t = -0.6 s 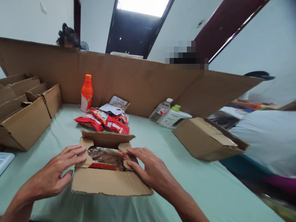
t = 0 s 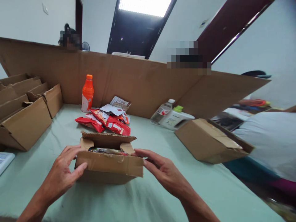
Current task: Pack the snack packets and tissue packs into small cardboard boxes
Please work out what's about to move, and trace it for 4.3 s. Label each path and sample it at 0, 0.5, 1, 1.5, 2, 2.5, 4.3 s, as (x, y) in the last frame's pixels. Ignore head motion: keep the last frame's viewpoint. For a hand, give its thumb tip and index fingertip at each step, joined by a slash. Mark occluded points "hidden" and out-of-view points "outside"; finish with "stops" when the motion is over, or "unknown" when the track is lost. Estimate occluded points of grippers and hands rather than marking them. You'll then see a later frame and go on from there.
small taped cardboard box: (109, 162) (109, 160) (108, 162) (108, 162) (106, 162) (106, 161) (134, 173)
right hand: (142, 159)/(131, 151) (137, 151)/(129, 139) (129, 149)/(123, 142) (129, 154)/(124, 150) (127, 156)/(122, 153) (129, 165)/(125, 152) (164, 198)/(161, 167)

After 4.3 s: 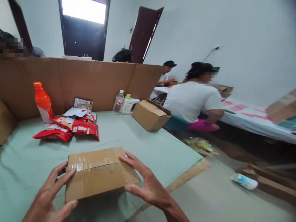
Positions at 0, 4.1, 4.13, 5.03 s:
small taped cardboard box: (99, 175) (165, 138) stops
narrow taped cardboard box: hidden (58, 197) (57, 199) (65, 176)
red snack bag: (86, 129) (53, 173) (53, 175) (73, 182)
right hand: (124, 187)/(119, 157) (70, 176)/(61, 175) (71, 177)/(60, 181) (75, 120)/(74, 118)

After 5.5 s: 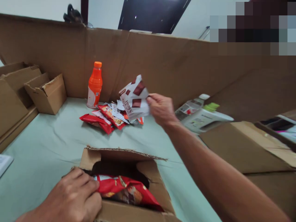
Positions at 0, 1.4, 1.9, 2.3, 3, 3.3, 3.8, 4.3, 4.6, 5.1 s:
narrow taped cardboard box: (123, 188) hidden hidden (126, 196) (123, 195) (123, 196) (129, 195) (124, 179) (120, 174) (223, 185)
white and brown packet: (135, 99) (109, 170) (109, 170) hidden hidden hidden hidden hidden hidden hidden
white and brown packet: (121, 106) (127, 107) (145, 99) (133, 122) (107, 170) (120, 173) (120, 173) hidden hidden hidden
right hand: (140, 97)/(138, 98) (131, 111)/(129, 106) (152, 100)/(146, 102) unknown

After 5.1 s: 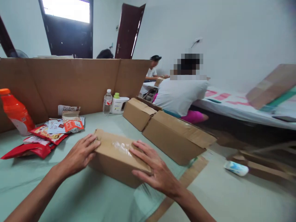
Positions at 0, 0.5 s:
narrow taped cardboard box: (118, 157) (130, 118)
left hand: (92, 151)/(100, 144) (125, 116)/(123, 111)
right hand: (132, 168)/(128, 150) (132, 121)/(135, 116)

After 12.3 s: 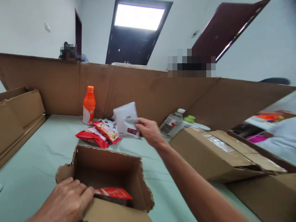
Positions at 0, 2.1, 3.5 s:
small cardboard box with torn flaps: (107, 184) (117, 192) (121, 188)
white and brown packet: hidden (104, 178) (115, 181)
left hand: (78, 200)/(92, 198) (82, 205)/(99, 193) (93, 195)/(105, 191)
right hand: (131, 123)/(128, 124) (121, 186)/(111, 189) unknown

